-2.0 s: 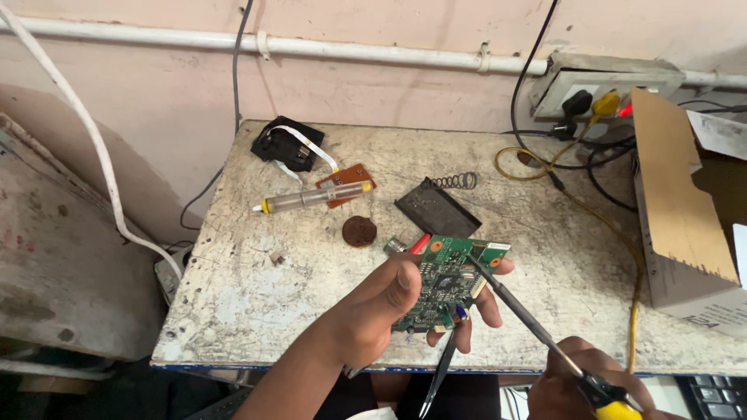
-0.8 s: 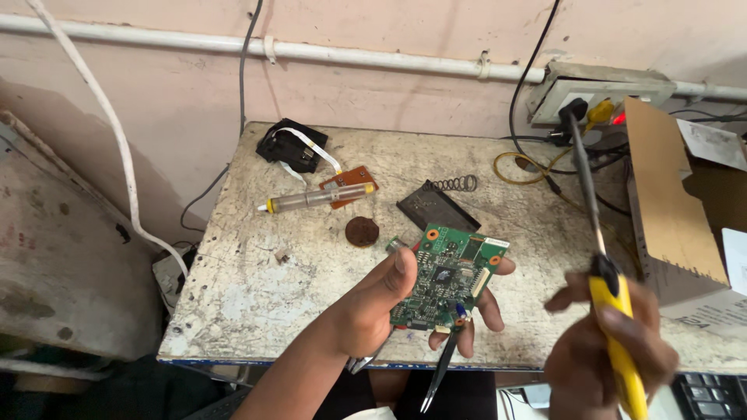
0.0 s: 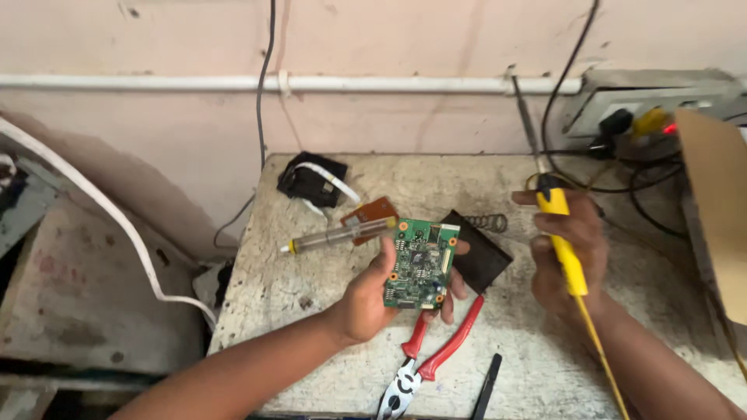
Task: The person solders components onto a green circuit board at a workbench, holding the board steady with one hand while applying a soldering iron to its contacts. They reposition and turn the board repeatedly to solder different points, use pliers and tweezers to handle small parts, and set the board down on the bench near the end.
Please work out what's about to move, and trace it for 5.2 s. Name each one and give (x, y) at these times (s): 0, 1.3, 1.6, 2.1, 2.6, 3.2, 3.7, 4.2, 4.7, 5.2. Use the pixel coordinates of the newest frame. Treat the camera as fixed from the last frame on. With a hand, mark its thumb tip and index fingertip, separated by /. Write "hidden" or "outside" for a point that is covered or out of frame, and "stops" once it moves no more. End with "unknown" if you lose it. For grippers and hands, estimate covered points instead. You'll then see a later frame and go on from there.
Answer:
green circuit board: (420, 264) (545, 251) (520, 296) (560, 344) (567, 350) (564, 356) (563, 357) (514, 355) (514, 346) (533, 357)
yellow soldering iron: (547, 189) (658, 206) (632, 236) (647, 283) (634, 296) (625, 307) (622, 321) outside outside outside
left hand: (384, 233)/(470, 247) (511, 235)/(571, 233) (483, 274)/(528, 266) (529, 328)/(552, 313) (538, 330)/(560, 322) (546, 337)/(565, 334) (536, 353)/(538, 333) (521, 365)/(512, 330) (504, 341)/(515, 308) (521, 350)/(537, 332)
right hand: (542, 232)/(551, 220) (624, 255)/(648, 239) (587, 292)/(634, 268) (604, 346)/(654, 323) (595, 351)/(644, 336) (587, 347)/(637, 346) (592, 369)/(623, 371) outside outside outside

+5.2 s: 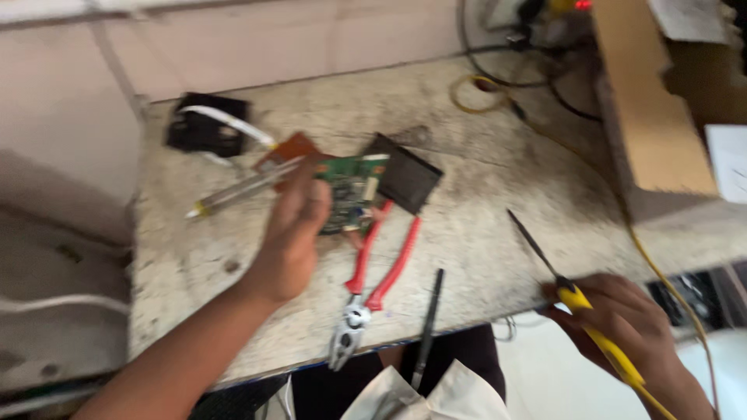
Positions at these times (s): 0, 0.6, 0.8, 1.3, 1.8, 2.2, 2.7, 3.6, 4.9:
green circuit board: (348, 194) (362, 202) (359, 214) (358, 226) (366, 227) (373, 231) (381, 237) (378, 187) (379, 165)
yellow soldering iron: (565, 288) (565, 294) (569, 295) (568, 284) (572, 310) (572, 307) (594, 269) (415, 176) (432, 140)
thin metal pin: hidden hidden hidden hidden hidden hidden hidden (387, 201) (363, 172)
left hand: (320, 183)/(357, 168) (356, 199)/(371, 174) (348, 217)/(369, 184) (350, 225)/(370, 205) (357, 224)/(377, 201) (374, 232)/(383, 198) (379, 232)/(380, 212) (382, 195)/(387, 205) (355, 181)/(362, 186)
right hand: (548, 315)/(575, 311) (544, 307)/(587, 309) (549, 320)/(594, 318) (542, 310)/(585, 304) (542, 334)/(593, 330) (553, 330)/(593, 333) (562, 304)/(607, 308) (394, 216)/(416, 219) (406, 186)/(459, 159)

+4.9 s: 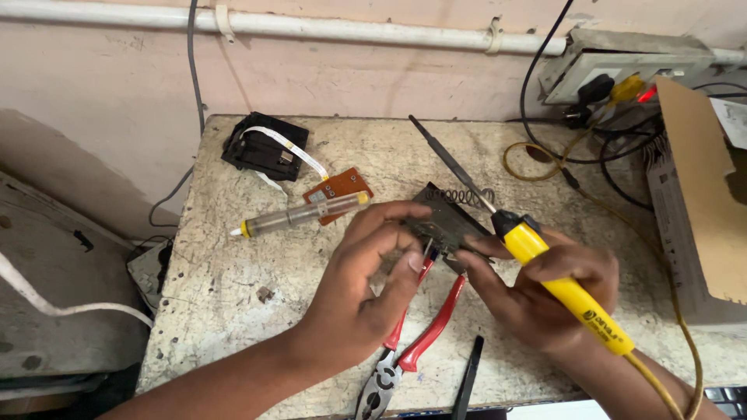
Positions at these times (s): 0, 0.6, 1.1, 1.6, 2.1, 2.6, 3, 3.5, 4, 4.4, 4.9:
green circuit board: (444, 241) (432, 252) (432, 255) (432, 255) (440, 252) (439, 258) (447, 272) (468, 281) (461, 281) (437, 265) (435, 262)
yellow soldering iron: (508, 224) (498, 226) (498, 226) (496, 226) (500, 246) (496, 239) (502, 261) (522, 272) (525, 274) (703, 185) (685, 174)
thin metal pin: (427, 249) (429, 254) (428, 254) (428, 253) (431, 259) (427, 256) (430, 270) (448, 280) (437, 274) (412, 255) (408, 248)
left hand: (418, 259)/(422, 264) (418, 269)/(415, 275) (419, 273)/(419, 273) (421, 270)/(424, 270) (418, 273)/(417, 279) (415, 267)/(421, 275) (416, 272)/(428, 284) (438, 282)/(435, 300) (424, 275)/(423, 296) (392, 250)/(423, 266) (377, 229)/(439, 225)
right hand: (464, 266)/(544, 256) (460, 273)/(535, 252) (467, 276)/(538, 252) (466, 275)/(535, 250) (455, 284)/(533, 277) (451, 288)/(518, 272) (455, 340)/(531, 308) (528, 340)/(563, 325) (517, 345)/(579, 327) outside/(726, 235) outside/(724, 173)

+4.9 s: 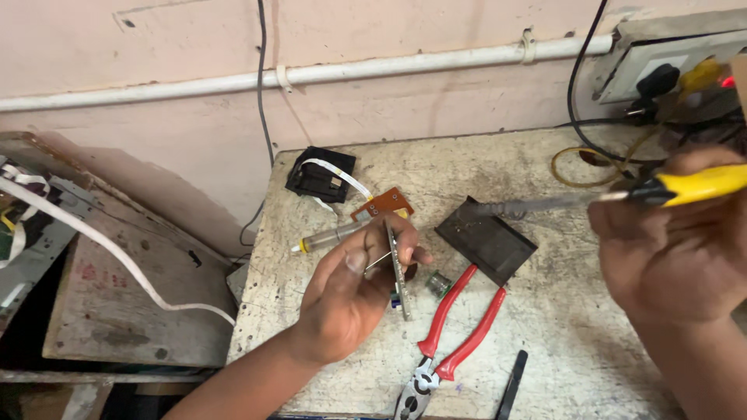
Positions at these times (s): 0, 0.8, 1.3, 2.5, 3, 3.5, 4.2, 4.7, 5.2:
green circuit board: (397, 271) (421, 287) (423, 289) (424, 299) (434, 305) (431, 308) (429, 309) (428, 320) (427, 329)
yellow soldering iron: (648, 192) (604, 213) (601, 216) (603, 222) (611, 227) (607, 227) (610, 232) (600, 232) (587, 228)
thin metal pin: (378, 261) (404, 275) (407, 276) (410, 285) (421, 292) (418, 290) (416, 291) (416, 301) (415, 308)
left hand: (351, 250)/(406, 245) (381, 262)/(416, 286) (383, 266)/(415, 292) (388, 276)/(398, 303) (400, 281)/(405, 305) (394, 273)/(408, 300) (394, 278)/(406, 299) (391, 287)/(404, 308) (388, 286)/(403, 312)
right hand: outside/(678, 191) outside/(632, 207) (746, 182)/(627, 201) outside/(634, 222) outside/(644, 236) outside/(638, 235) outside/(647, 243) (743, 218)/(624, 235) (725, 196)/(611, 230)

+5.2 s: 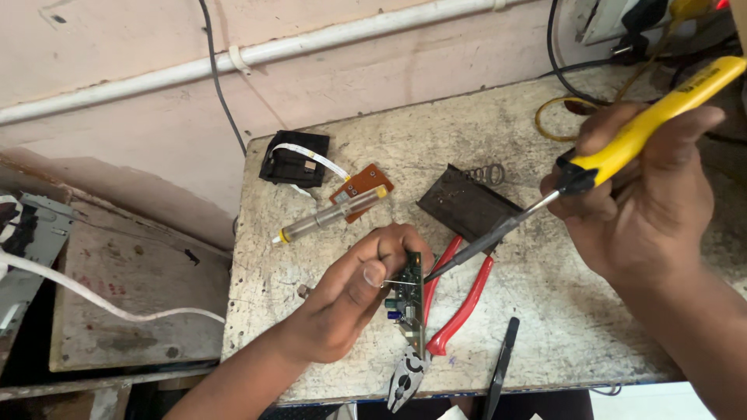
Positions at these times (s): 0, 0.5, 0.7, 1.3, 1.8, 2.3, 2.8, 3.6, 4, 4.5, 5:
green circuit board: (413, 302) (413, 308) (417, 307) (407, 279) (371, 265) (336, 272) (313, 278) (322, 277) (326, 276) (329, 281) (322, 288)
yellow soldering iron: (574, 178) (553, 183) (556, 180) (598, 229) (586, 296) (550, 321) (513, 327) (502, 334) (497, 337) (499, 338) (473, 346)
thin metal pin: (399, 282) (399, 289) (403, 287) (389, 260) (351, 245) (312, 252) (287, 256) (296, 255) (297, 256) (300, 257) (295, 265)
left hand: (367, 264)/(389, 287) (371, 266)/(385, 291) (373, 265)/(388, 291) (362, 241)/(377, 263) (320, 223)/(342, 247) (260, 233)/(307, 257) (229, 238)/(286, 254) (239, 249)/(308, 239) (243, 251)/(297, 251) (244, 251)/(316, 240) (237, 252)/(288, 259)
right hand: (720, 127)/(599, 178) (672, 126)/(559, 169) (674, 130)/(560, 161) (651, 182)/(601, 214) (702, 361)/(656, 308) (577, 370)/(579, 344) (532, 331)/(513, 300) (514, 331)/(508, 312) (515, 335)/(511, 315) (520, 334)/(514, 315) (514, 322)/(489, 324)

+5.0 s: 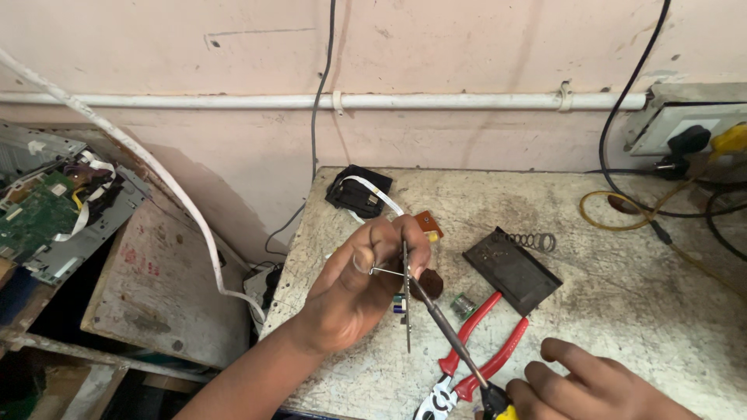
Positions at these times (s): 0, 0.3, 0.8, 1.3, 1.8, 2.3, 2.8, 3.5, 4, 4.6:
green circuit board: (406, 295) (405, 308) (403, 309) (402, 297) (406, 293) (417, 299) (426, 316) (439, 330) (441, 334) (457, 353)
yellow soldering iron: (495, 400) (491, 407) (505, 411) (562, 393) (581, 374) (603, 314) (595, 284) (593, 271) (585, 274) (584, 270)
thin metal pin: (389, 272) (388, 280) (387, 281) (384, 272) (388, 270) (399, 274) (410, 289) (424, 303) (425, 305) (447, 329)
left hand: (359, 249)/(376, 267) (359, 257)/(374, 274) (357, 258)/(378, 277) (352, 249)/(372, 266) (360, 249)/(377, 265) (376, 249)/(386, 268) (387, 266)/(397, 283) (403, 276)/(409, 298) (402, 280)/(411, 300) (425, 302)/(435, 322)
right hand: (538, 386)/(515, 381) (525, 383)/(509, 384) (544, 393)/(526, 391) (618, 399)/(562, 385) (614, 409)/(604, 407) (698, 344)/(651, 331) (687, 279)/(616, 267) (675, 246)/(605, 252) (666, 245)/(595, 249) (658, 234)/(593, 268)

